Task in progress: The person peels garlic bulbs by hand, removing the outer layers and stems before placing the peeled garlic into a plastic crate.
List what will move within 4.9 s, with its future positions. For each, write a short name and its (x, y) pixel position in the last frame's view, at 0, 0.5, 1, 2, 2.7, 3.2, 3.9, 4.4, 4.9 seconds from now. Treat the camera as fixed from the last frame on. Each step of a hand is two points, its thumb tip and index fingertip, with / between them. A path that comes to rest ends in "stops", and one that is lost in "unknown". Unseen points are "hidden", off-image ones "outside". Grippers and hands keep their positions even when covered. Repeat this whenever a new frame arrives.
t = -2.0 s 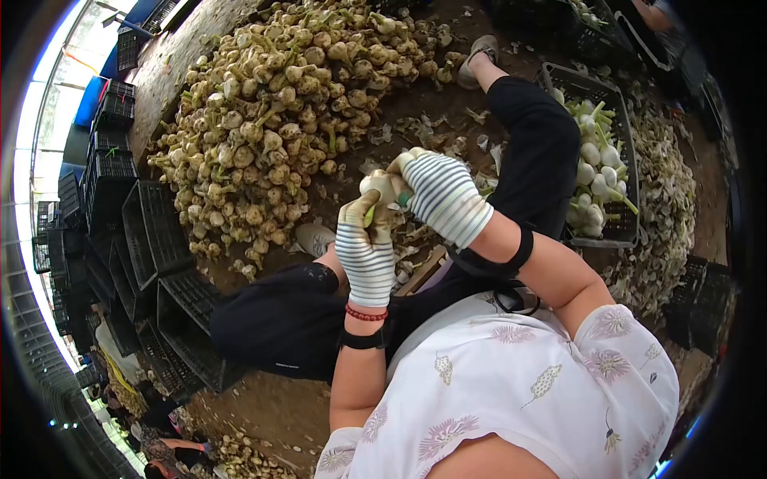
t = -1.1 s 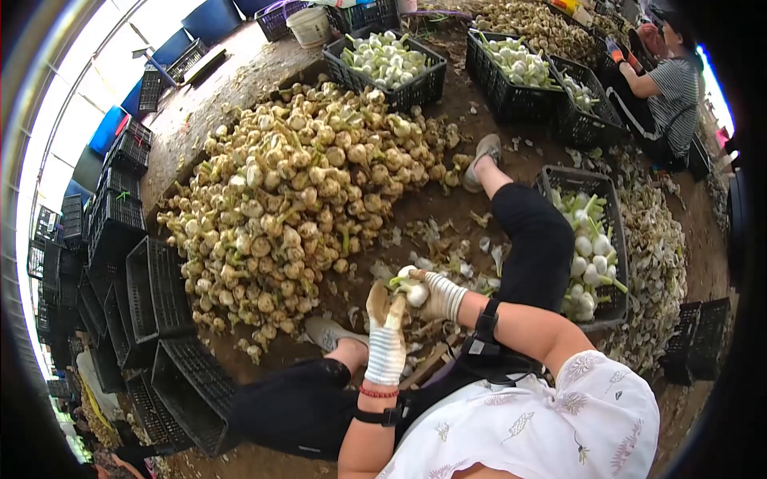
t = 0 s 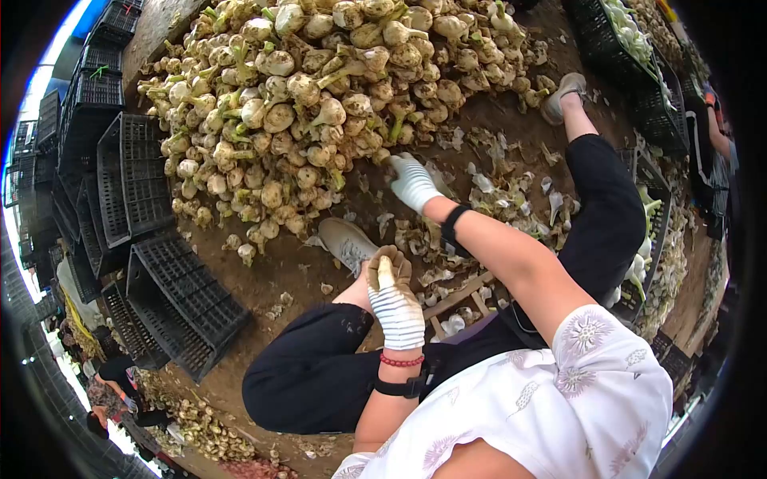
small garlic bulb: (380, 157) (403, 182) (434, 217) (482, 248) (480, 246) (473, 249) (481, 243) (462, 259) (445, 255)
left hand: (382, 261)/(385, 252) (395, 254)/(398, 246) (453, 236)/(423, 206) (523, 294)/(507, 265) (489, 275)/(482, 264) (490, 291)/(487, 279) (505, 296)/(520, 285) (471, 274)/(486, 260) (451, 264)/(455, 231)
right hand: (390, 178)/(391, 158) (377, 171)/(385, 151) (464, 209)/(449, 202) (533, 280)/(522, 253) (524, 295)/(512, 277) (533, 271)/(531, 243) (519, 276)/(527, 262) (507, 305)/(508, 298) (486, 268)/(478, 255)

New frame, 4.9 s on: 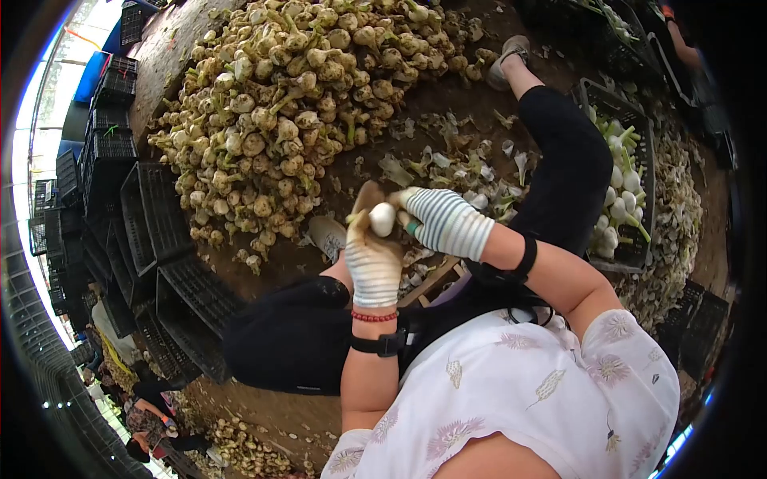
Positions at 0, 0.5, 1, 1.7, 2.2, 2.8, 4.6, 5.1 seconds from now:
small garlic bulb: (382, 218) (373, 213) (408, 224) hidden hidden hidden (444, 219) hidden
garlic bulb with green stem: hidden hidden (397, 185) (433, 207) (431, 187) (431, 202) (635, 174) hidden
left hand: (362, 213)/(367, 189) (360, 193)/(364, 188) (404, 194)/(390, 178) (451, 222)/(419, 192) (398, 186)/(385, 181) (422, 210)/(413, 202) (432, 189)/(444, 183) (423, 173)/(428, 155)
right hand: (405, 215)/(398, 207) (388, 96)/(385, 78) (417, 202)/(408, 164) (456, 189)/(439, 183) (468, 197)/(457, 190) (469, 187)/(463, 170) (651, 161)/(639, 148) (462, 121)/(455, 120)

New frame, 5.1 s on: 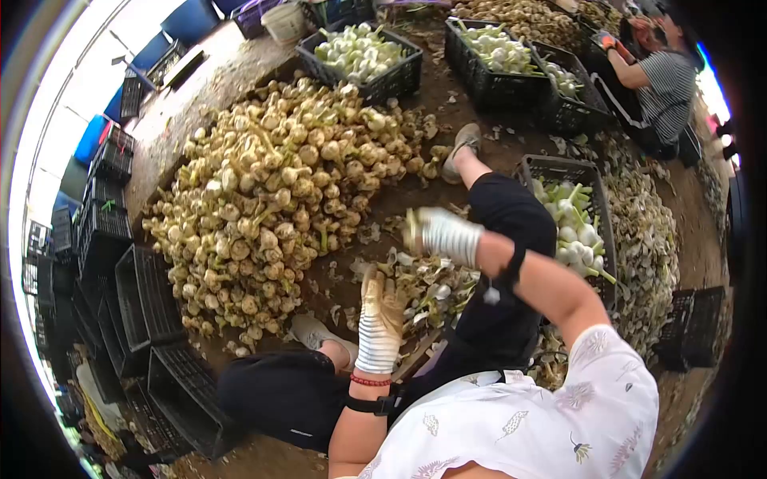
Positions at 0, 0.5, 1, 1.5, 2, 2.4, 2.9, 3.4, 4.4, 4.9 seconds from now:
garlic bulb with slim green stem: hidden hidden (327, 225) (363, 294) (384, 303) (380, 298) (385, 311) (382, 305) (372, 301) (371, 297)
left hand: (371, 283)/(379, 264) (344, 293)/(350, 285) (327, 298)/(329, 289) (374, 301)/(351, 286) (398, 316)/(376, 300) (396, 311)/(364, 294) (372, 306)/(372, 303) (387, 316)/(381, 307) (380, 319)/(375, 313) (365, 315)/(358, 309)
right hand: (408, 230)/(403, 229) (360, 210)/(365, 199) (340, 225)/(336, 213) (389, 273)/(381, 265) (389, 291)/(381, 279) (393, 284)/(385, 278) (417, 304)/(404, 294) (398, 304)/(400, 292) (397, 304)/(399, 298) (410, 285)/(400, 267)

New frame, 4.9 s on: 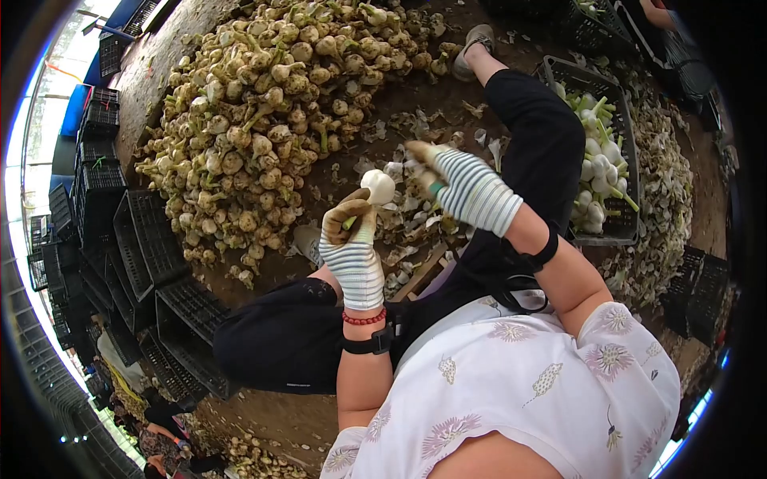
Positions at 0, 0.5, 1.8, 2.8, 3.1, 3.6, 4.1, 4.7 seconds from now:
garlic bulb with slim green stem: (378, 187) (352, 176) (352, 181) (339, 209) (370, 215) (387, 227) (384, 244) (388, 236)
garlic bulb with short stem: hidden hidden hidden hidden (359, 185) (385, 204) (388, 212) (398, 202)
left hand: (371, 210)/(363, 203) (344, 202)/(331, 196) (348, 206)/(347, 205) (323, 191)/(322, 184) (363, 184)/(345, 174) (413, 211)/(375, 189) (396, 215)/(371, 197) (410, 217)/(381, 186)
right hand: (425, 173)/(412, 152) (374, 166)/(357, 158) (387, 162)/(390, 158) (346, 117)/(337, 102) (379, 192)/(364, 168) (392, 190)/(382, 180) (402, 196)/(385, 184) (411, 187)/(400, 176)

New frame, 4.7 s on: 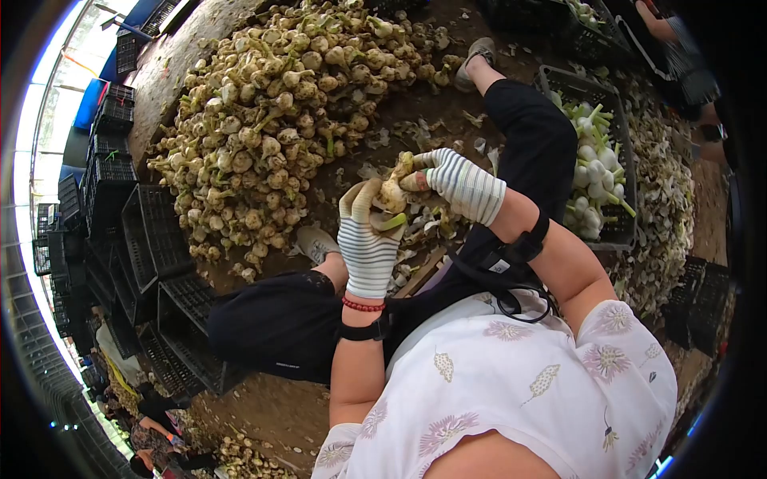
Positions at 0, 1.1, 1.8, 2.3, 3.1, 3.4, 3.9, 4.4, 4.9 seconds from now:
garlic bulb with slim green stem: (380, 225) (380, 235) (357, 225) (355, 237) (353, 243) (373, 239) (407, 197) hidden hidden
garlic bulb with short stem: (391, 195) (385, 201) (380, 185) (359, 191) (369, 187) (375, 192) (393, 178) hidden hidden
left hand: (402, 210)/(374, 177) (379, 199)/(375, 187) (373, 199)/(363, 190) (336, 203)/(336, 198) (355, 211)/(350, 197) (364, 207)/(357, 193) (385, 185)/(353, 164) (348, 187)/(341, 179) (332, 192)/(335, 187)
right hand: (404, 181)/(395, 173) (438, 162)/(413, 171) (394, 192)/(389, 185) (429, 190)/(421, 167) (408, 177)/(394, 161) (377, 198)/(366, 172) (403, 161)/(389, 167) outside (348, 134)/(340, 116)

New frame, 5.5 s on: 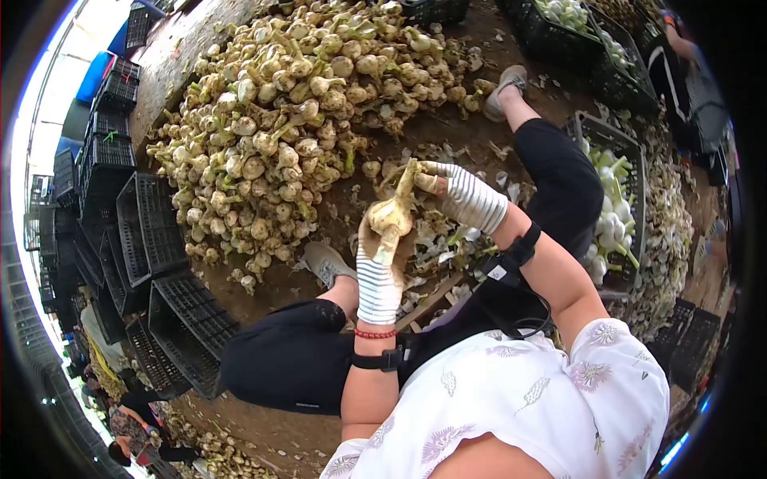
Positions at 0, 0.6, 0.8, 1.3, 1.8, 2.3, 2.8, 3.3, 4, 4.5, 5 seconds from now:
large garlic bulb with long stem: (389, 217) (417, 242) (416, 242) (422, 252) (416, 244) (414, 236) (434, 242) (446, 239) (589, 190) hidden hidden
unpeeled brown garlic bulb: hidden (392, 167) (392, 167) (392, 167) (392, 167) (392, 167) (392, 167) (392, 167) (392, 167) (392, 167) (378, 176)
left hand: (391, 228)/(381, 204) (438, 260)/(396, 223) (437, 260)/(397, 224) (391, 218)/(406, 216) (368, 234)/(376, 237) (407, 250)/(396, 237) (414, 266)/(412, 262) (413, 266)/(406, 256) (469, 246)/(459, 212) (353, 235)/(346, 225) (350, 233)/(339, 222)
right hand: (422, 177)/(405, 172) (440, 223)/(424, 213) (437, 231)/(425, 219) (471, 248)/(456, 238) (449, 259)/(438, 249) (441, 235)/(438, 213) (471, 207)/(471, 204) (461, 198)/(455, 194) (596, 187)/(590, 174) (420, 199)/(403, 183) (381, 167)/(379, 178)

